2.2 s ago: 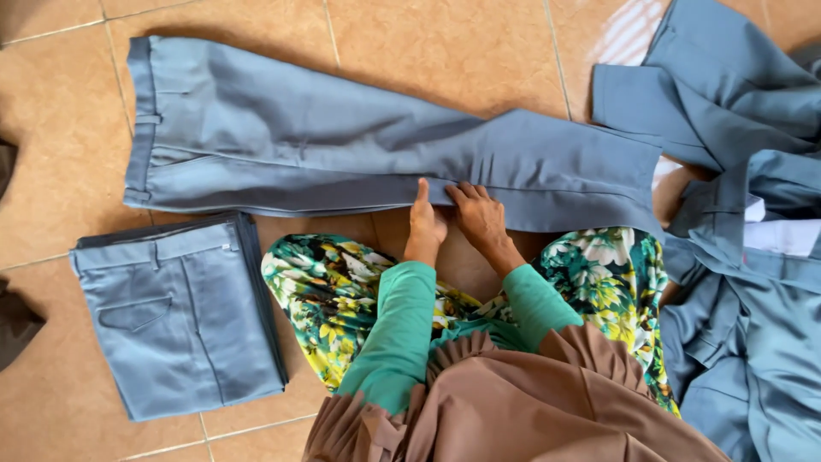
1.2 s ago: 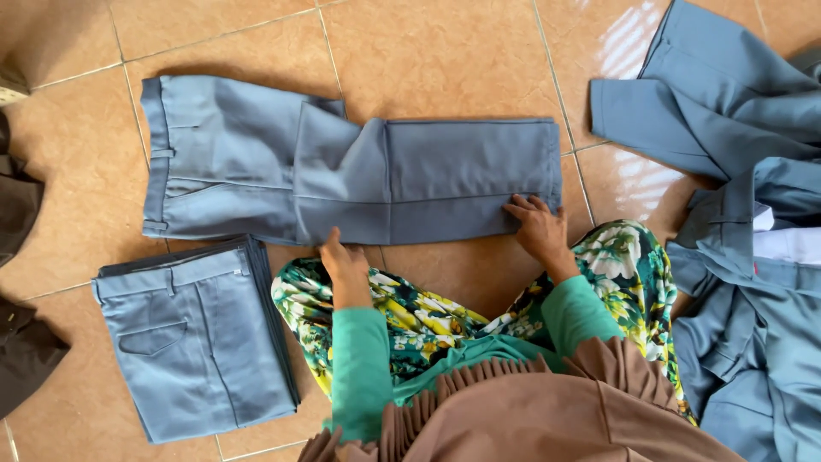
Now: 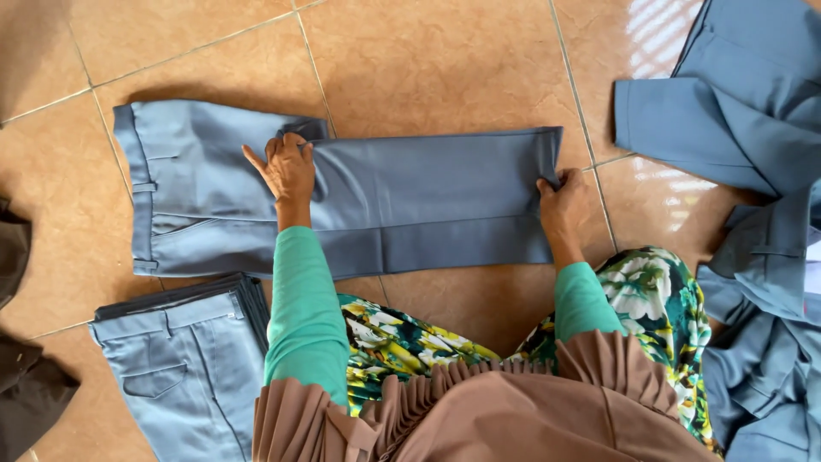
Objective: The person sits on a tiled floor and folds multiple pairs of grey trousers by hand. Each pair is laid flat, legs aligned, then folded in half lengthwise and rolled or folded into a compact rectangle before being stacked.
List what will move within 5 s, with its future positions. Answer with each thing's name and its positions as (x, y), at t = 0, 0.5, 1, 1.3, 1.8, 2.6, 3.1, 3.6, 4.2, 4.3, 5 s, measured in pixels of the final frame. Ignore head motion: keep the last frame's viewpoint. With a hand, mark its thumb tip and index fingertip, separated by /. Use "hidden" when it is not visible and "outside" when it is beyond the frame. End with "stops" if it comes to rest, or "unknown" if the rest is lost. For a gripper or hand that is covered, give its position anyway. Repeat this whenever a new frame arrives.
grey-blue trousers: (346, 199) (349, 197) (357, 194) (349, 196) (347, 199) (348, 197) (427, 188) (371, 181) (364, 186) (365, 187) (364, 180)
left hand: (308, 147)/(300, 145) (306, 147)/(298, 146) (319, 138)/(312, 123) (456, 181)/(453, 154) (453, 192)/(443, 164) (413, 211)/(391, 193) (564, 209)/(562, 182) (397, 196)/(389, 193) (415, 192)/(405, 169) (427, 192)/(418, 168) (400, 209)/(384, 187)
right hand: (538, 180)/(561, 177) (552, 175)/(560, 174) (553, 163)/(581, 144) (470, 174)/(475, 147) (469, 194)/(476, 166) (548, 184)/(564, 166) (638, 169)/(659, 120) (455, 183)/(467, 159) (464, 180)/(468, 158) (454, 187)/(461, 162) (517, 171)/(539, 144)

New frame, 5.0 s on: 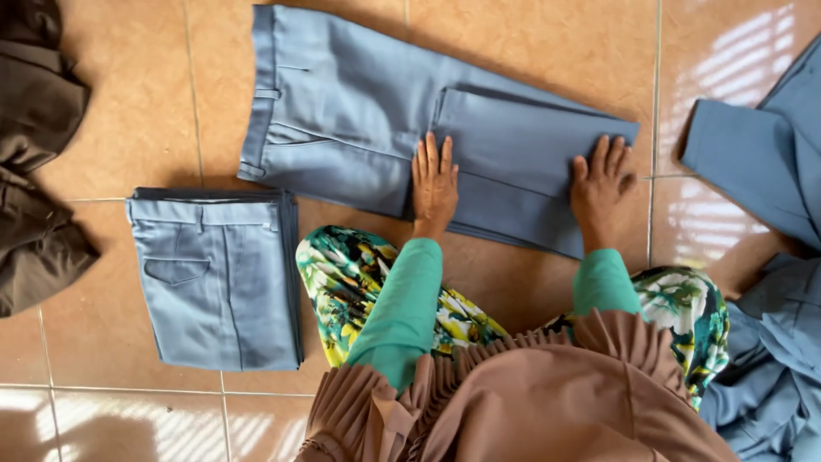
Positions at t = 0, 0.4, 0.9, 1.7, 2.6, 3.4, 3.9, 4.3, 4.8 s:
grey-blue trousers: (430, 128) (431, 130) (531, 173) (517, 168) (512, 189) (511, 183) stops
left hand: (455, 167)/(449, 140) (452, 218)/(438, 179) (540, 251)/(529, 209) (560, 292)/(556, 288) (466, 216)/(458, 188) (449, 215)/(440, 190) (449, 213)/(440, 187) (449, 211)/(440, 185) (450, 206)/(439, 185)
right hand: (580, 161)/(610, 140) (584, 204)/(617, 183) (703, 243)/(739, 190) (519, 229)/(534, 200) (483, 230)/(489, 204) (535, 163)/(555, 137) (555, 148)/(573, 114) (519, 188)/(536, 160) (541, 237)/(572, 206)

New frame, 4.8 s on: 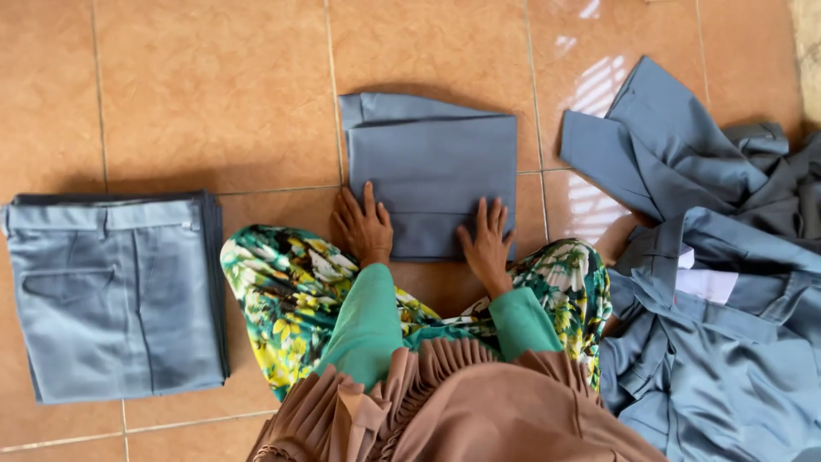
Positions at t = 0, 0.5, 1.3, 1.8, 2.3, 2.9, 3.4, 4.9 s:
grey-blue trousers: (431, 177) (425, 187) (378, 153) (420, 158) (418, 163) (267, 207) (107, 307) (116, 308)
left hand: (378, 205)/(366, 184) (390, 207)/(362, 205) (415, 126)/(396, 126) (383, 203)/(375, 223) (410, 219)/(391, 213) (185, 272)/(171, 258) (112, 401)/(75, 417) (181, 281)/(127, 286)
right hand: (461, 229)/(484, 199) (449, 250)/(473, 206) (430, 235)/(436, 222) (463, 222)/(471, 211) (471, 198)/(472, 195) (332, 110)/(329, 90) (168, 240)/(176, 212) (166, 273)/(149, 235)

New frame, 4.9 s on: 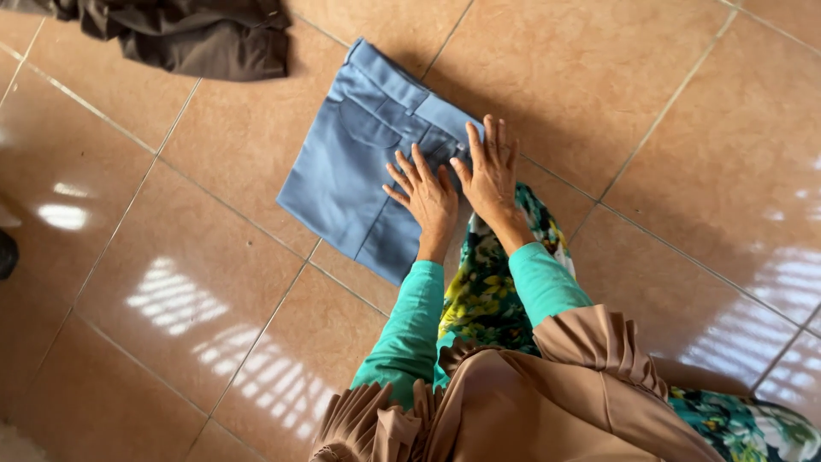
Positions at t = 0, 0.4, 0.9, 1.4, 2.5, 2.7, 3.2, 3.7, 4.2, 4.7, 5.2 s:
grey-blue trousers: outside outside outside outside outside outside outside outside outside outside (810, 369)
left hand: (446, 170)/(414, 148) (531, 163)/(513, 125) (641, 215)/(651, 176) (736, 290)/(770, 259) outside outside outside outside/(804, 285) outside outside/(795, 295) (667, 163)/(642, 151)
right hand: (453, 158)/(471, 122) (548, 157)/(584, 127) (667, 227)/(720, 216) (778, 314)/outside outside outside outside outside outside (764, 351)/(798, 343) (715, 298)/(734, 271)

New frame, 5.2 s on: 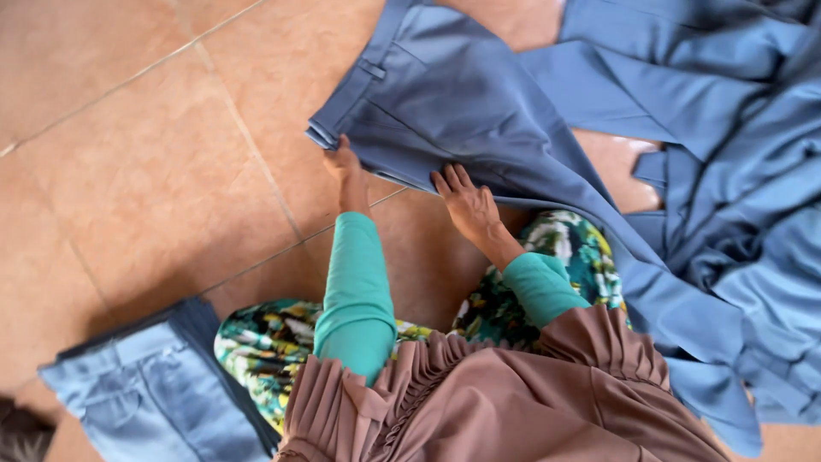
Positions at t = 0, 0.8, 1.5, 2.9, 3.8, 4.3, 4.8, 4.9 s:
grey-blue trousers: (545, 173) (364, 209) (300, 201) (295, 197) (304, 189) (296, 190) (304, 213) (331, 203)
left hand: (351, 128)/(335, 137) (175, 265)/(180, 281) (243, 220)/(269, 219) (287, 175)/(286, 160) (288, 136)/(281, 131) (330, 195)/(321, 184) (414, 181)/(405, 171) (456, 178)/(448, 167)
right hand: (453, 198)/(435, 174) (346, 243)/(332, 237) (461, 209)/(462, 202) (469, 124)/(467, 105) (472, 99)/(478, 80) (473, 162)/(500, 149) (513, 150)/(520, 105) (528, 155)/(535, 100)

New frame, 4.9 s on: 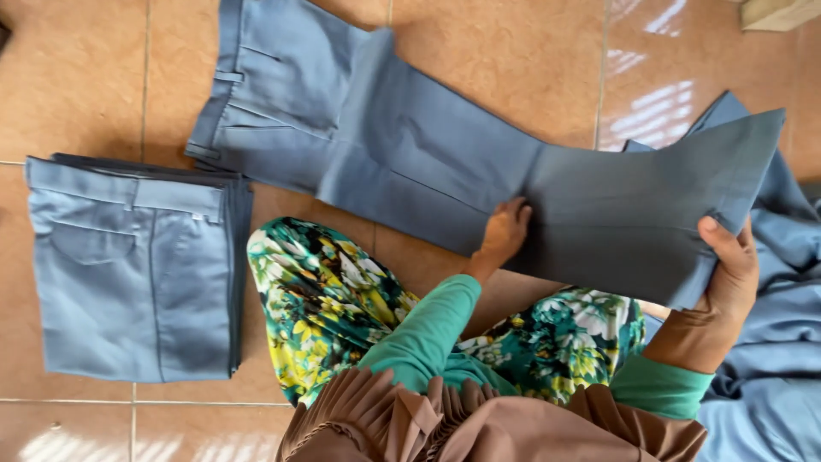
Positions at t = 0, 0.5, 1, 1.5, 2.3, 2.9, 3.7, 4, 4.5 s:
grey-blue trousers: (468, 167) (408, 136) (401, 134) (407, 145) (404, 147) (501, 213) (445, 183) (460, 182) (470, 173)
left hand: (527, 209)/(522, 197) (456, 166)/(477, 175) (419, 188)/(407, 164) (441, 148)/(438, 122) (428, 208)/(419, 182) (491, 293)/(504, 263) (408, 219)/(399, 217) (375, 178)/(366, 174) (400, 205)/(376, 188)
right hand: (699, 220)/(715, 181) (500, 170)/(530, 141) (506, 178)/(518, 165) (555, 180)/(572, 162) (552, 230)/(574, 219) (610, 227)/(635, 189) (445, 242)/(455, 211) (449, 241)/(463, 208) (486, 226)/(494, 192)

